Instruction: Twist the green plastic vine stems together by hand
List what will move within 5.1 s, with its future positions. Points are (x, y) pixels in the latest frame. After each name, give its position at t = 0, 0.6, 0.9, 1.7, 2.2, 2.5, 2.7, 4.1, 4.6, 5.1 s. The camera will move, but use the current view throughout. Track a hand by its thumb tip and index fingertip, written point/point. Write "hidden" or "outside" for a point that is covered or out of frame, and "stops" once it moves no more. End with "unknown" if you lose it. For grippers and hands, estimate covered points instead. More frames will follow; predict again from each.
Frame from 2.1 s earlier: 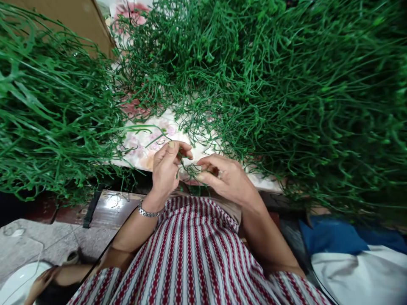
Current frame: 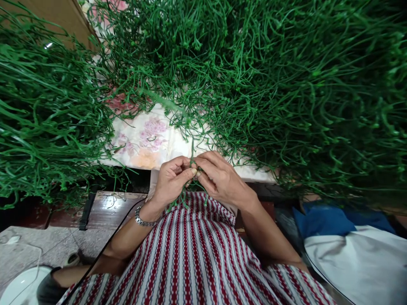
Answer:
green plastic vine sprig: (192, 169) (197, 175) (181, 176) (173, 160) (187, 153) (188, 154) (189, 156) hidden hidden hidden
left hand: (199, 169)/(193, 170) (190, 180)/(187, 183) (190, 165)/(184, 164) (176, 137)/(166, 145) (195, 142)/(185, 149) (193, 143)/(185, 149) (187, 138)/(179, 145) unknown
right hand: (198, 171)/(191, 165) (212, 176)/(209, 180) (226, 167)/(218, 166) (186, 186)/(194, 196) (190, 162)/(190, 154) (191, 161)/(191, 166) (189, 170)/(194, 182) (241, 153)/(240, 150) (246, 191)/(242, 191) (219, 178)/(216, 170)

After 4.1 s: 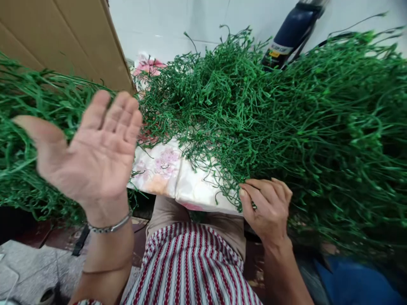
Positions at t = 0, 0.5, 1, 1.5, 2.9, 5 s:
right hand: (243, 189)/(242, 187) (248, 229)/(245, 229) (222, 211)/(219, 201) (229, 241)/(221, 238) (241, 198)/(234, 190) (224, 124)/(214, 124)

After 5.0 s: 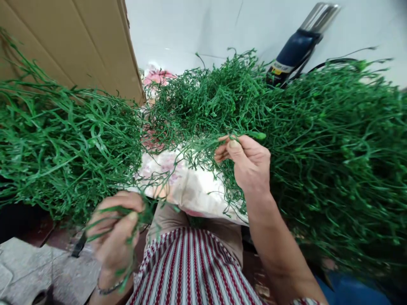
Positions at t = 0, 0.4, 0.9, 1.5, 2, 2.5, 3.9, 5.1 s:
green plastic vine sprig: (184, 174) (232, 171) (215, 194) (149, 150) (173, 170) (193, 188) (207, 204) (207, 217)
left hand: (136, 210)/(136, 208) (180, 191)/(183, 176) (194, 175)/(205, 172) (131, 137)/(124, 140) unknown
right hand: (230, 142)/(220, 140) (236, 165)/(226, 165) (223, 190)/(213, 187) (223, 166)/(223, 173) (185, 178)/(177, 164) (187, 166)/(177, 157) (217, 205)/(212, 205) (211, 213)/(213, 218)

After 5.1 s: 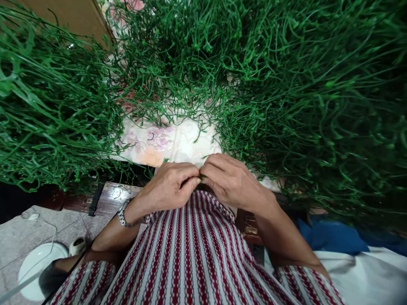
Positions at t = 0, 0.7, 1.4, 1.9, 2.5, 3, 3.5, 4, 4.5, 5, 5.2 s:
green plastic vine sprig: (200, 180) (190, 182) (192, 176) (195, 174) (196, 186) (195, 222) (171, 198) (192, 173) (189, 173) (176, 160) (183, 161)
left hand: (195, 179)/(192, 187) (184, 170)/(186, 175) (190, 173)/(190, 164) (191, 174)/(190, 179) (194, 188)/(187, 194) (193, 222)/(175, 225) (173, 188)/(162, 199) (193, 162)/(187, 171) (187, 151)/(182, 163) (184, 131)/(178, 145) (191, 136)/(187, 147)
right hand: (204, 176)/(207, 181) (222, 180)/(217, 186) (196, 177)/(194, 173) (197, 176)/(195, 170) (198, 189)/(196, 188) (206, 214)/(210, 224) (241, 192)/(238, 201) (199, 166)/(194, 164) (187, 173)/(187, 180) (213, 163)/(205, 159) (186, 165)/(185, 154)

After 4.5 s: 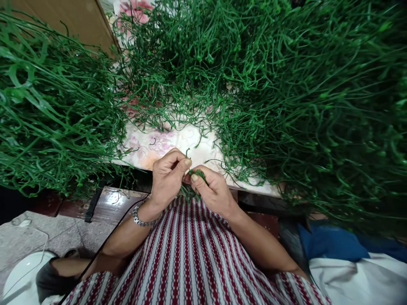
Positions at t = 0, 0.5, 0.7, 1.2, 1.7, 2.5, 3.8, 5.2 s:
green plastic vine sprig: (192, 178) (180, 165) (186, 167) (192, 169) (190, 172) (186, 191) (170, 190) (190, 193)
left hand: (190, 157)/(185, 168) (189, 137)/(181, 150) (196, 142)/(190, 152) (185, 170)/(183, 174) (183, 170)/(183, 174) (183, 191)/(177, 200) (164, 193)/(151, 207) (185, 192)/(187, 198)
right hand: (190, 178)/(189, 185) (216, 168)/(208, 165) (189, 171)/(188, 159) (190, 167)/(193, 169) (188, 171)/(189, 167) (188, 194)/(191, 196) (238, 193)/(235, 202) (194, 196)/(199, 203)

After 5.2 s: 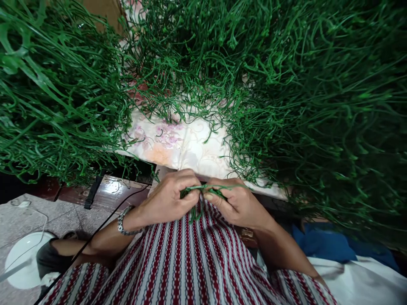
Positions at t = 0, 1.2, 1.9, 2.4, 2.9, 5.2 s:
green plastic vine sprig: (200, 192) (208, 196) (205, 197) (207, 206) (199, 206) hidden
left hand: (193, 191)/(196, 197) (195, 193)/(192, 198) (191, 196)/(191, 201) (194, 203)/(189, 209) (197, 211)/(193, 218) unknown
right hand: (205, 196)/(208, 203) (201, 198)/(199, 196) (201, 196)/(204, 200) (206, 202)/(202, 209) (202, 203)/(206, 211) (399, 213)/(392, 205)

